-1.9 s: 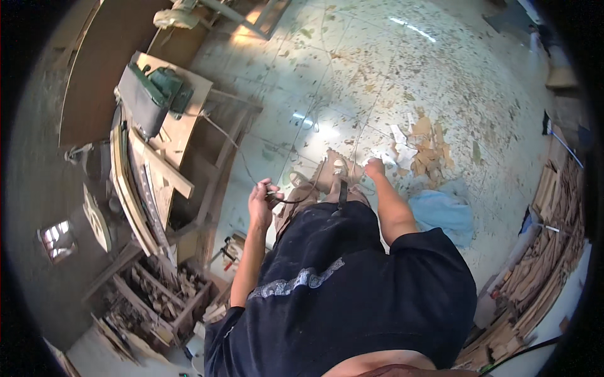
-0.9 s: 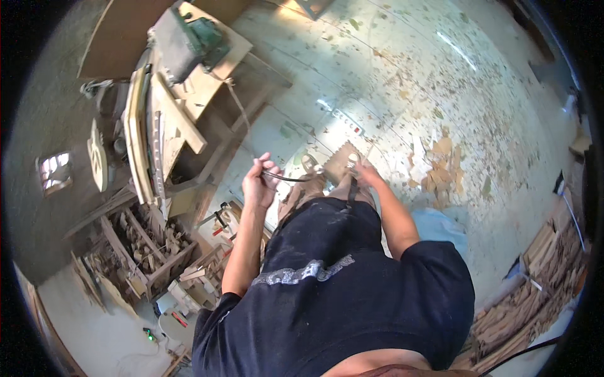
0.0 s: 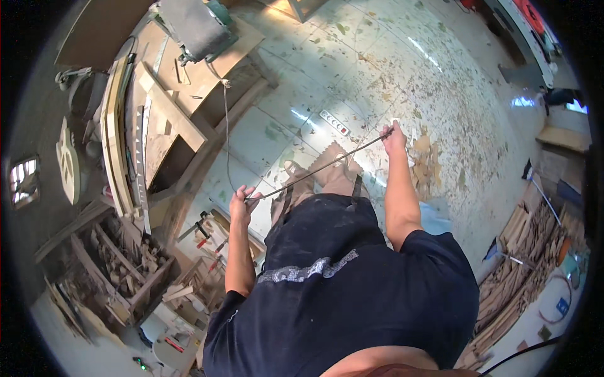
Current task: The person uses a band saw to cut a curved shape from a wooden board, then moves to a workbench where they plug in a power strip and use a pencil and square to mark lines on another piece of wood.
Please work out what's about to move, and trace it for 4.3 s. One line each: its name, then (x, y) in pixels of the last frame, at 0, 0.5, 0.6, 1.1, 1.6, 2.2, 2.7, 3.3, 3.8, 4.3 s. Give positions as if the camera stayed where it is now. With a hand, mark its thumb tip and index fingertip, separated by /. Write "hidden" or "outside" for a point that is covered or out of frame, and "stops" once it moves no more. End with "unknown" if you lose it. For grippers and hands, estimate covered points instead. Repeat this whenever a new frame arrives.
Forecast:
black power cord with white plug: (293, 183) (282, 201) (276, 187) (288, 81) (273, 134) (268, 104) (265, 110) (280, 102) (277, 101) (273, 108)
left hand: (237, 189)/(244, 186) (238, 188)/(236, 189) (254, 197)/(245, 194) (287, 208)/(280, 209) (326, 157)/(323, 149) (293, 196)/(288, 192) (285, 197)/(281, 193) (291, 194)/(285, 190) stops
right hand: (394, 120)/(390, 125) (370, 126)/(376, 132) (362, 129)/(369, 137) (349, 124)/(355, 133) (324, 148)/(322, 155) (315, 158)/(313, 150) (314, 154)/(315, 149) (331, 118)/(333, 110) (330, 126)/(331, 119) (329, 127)/(329, 121)

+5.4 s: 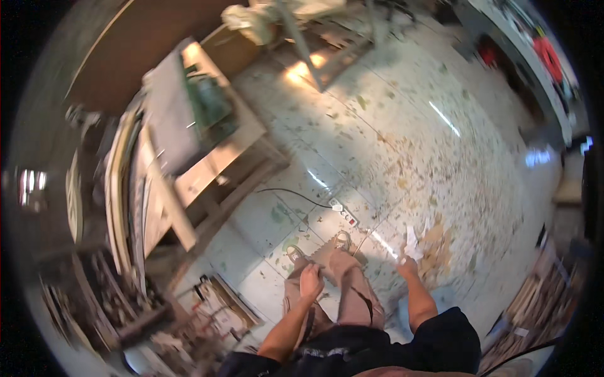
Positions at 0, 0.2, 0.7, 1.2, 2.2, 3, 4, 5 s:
left hand: (320, 272)/(321, 270) (316, 271)/(316, 266) (284, 316)/(292, 317) (322, 344)/(326, 345) (402, 353)/(402, 352) (408, 357)/(411, 353) outside/(413, 375) outside/(410, 374)
right hand: (395, 265)/(405, 256) (402, 250)/(409, 239) (366, 255)/(366, 241) (388, 264)/(389, 251) (336, 236)/(333, 228) (390, 273)/(390, 267) (374, 275)/(375, 269) (356, 293)/(358, 288)

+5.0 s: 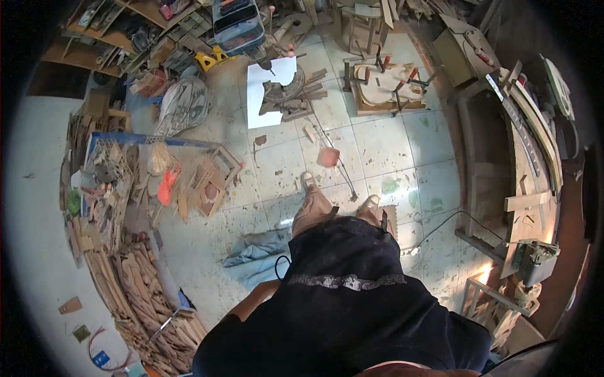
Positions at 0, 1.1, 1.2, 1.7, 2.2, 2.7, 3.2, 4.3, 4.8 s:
left hand: (289, 297)/(288, 296) (242, 251)/(245, 249) (241, 250)/(244, 247) (246, 249)/(248, 244) (249, 225)/(244, 218) (301, 179)/(300, 170) (335, 179)/(336, 170) (313, 166)/(323, 175) (338, 173)/(345, 185)
right hand: (393, 269)/(391, 269) (359, 233)/(362, 232) (372, 237)/(371, 226) (343, 214)/(344, 205) (374, 249)/(374, 240) (375, 277)/(375, 272) (373, 266)/(371, 266) (380, 216)/(380, 221) (385, 209)/(381, 219)

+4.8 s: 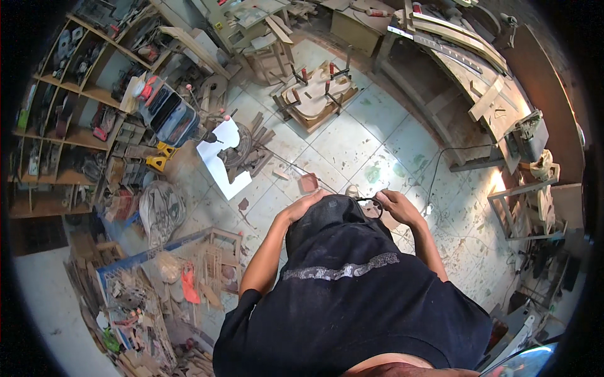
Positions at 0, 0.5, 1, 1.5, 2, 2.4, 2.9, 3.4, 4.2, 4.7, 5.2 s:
left hand: (323, 191)/(334, 197) (307, 181)/(315, 183) (313, 185)/(319, 182) (312, 188)/(318, 184) (311, 187)/(317, 184) (312, 189)/(318, 187) stops

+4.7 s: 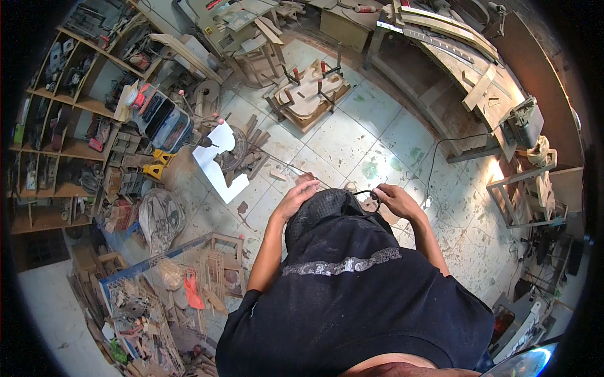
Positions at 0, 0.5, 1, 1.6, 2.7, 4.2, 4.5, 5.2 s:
right hand: (375, 190)/(377, 197) (374, 191)/(377, 198) (374, 190)/(377, 197) (375, 192)/(379, 199) (374, 191)/(378, 198) (375, 192)/(380, 200) (375, 193)/(378, 199) (404, 238)/(403, 242)

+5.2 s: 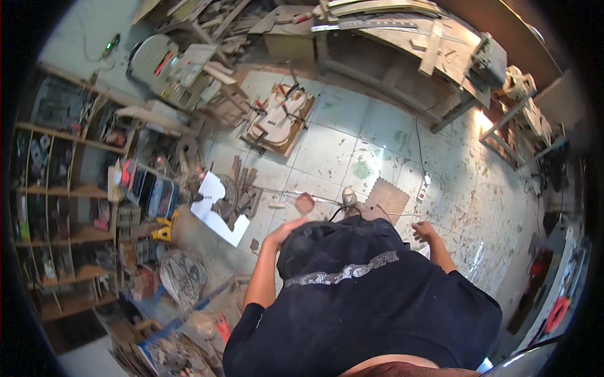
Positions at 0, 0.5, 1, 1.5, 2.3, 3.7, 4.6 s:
left hand: (303, 216)/(313, 224) (284, 237)/(295, 239) (280, 220)/(288, 224) (319, 195)/(320, 197) (330, 201)/(325, 194) (350, 203)/(341, 198) (355, 205)/(346, 199)
right hand: (411, 223)/(412, 228) (386, 179)/(387, 178) (360, 169)/(360, 166) (381, 249)/(381, 252) (381, 228)/(381, 222) (404, 258)/(407, 249) (416, 249)/(417, 241)

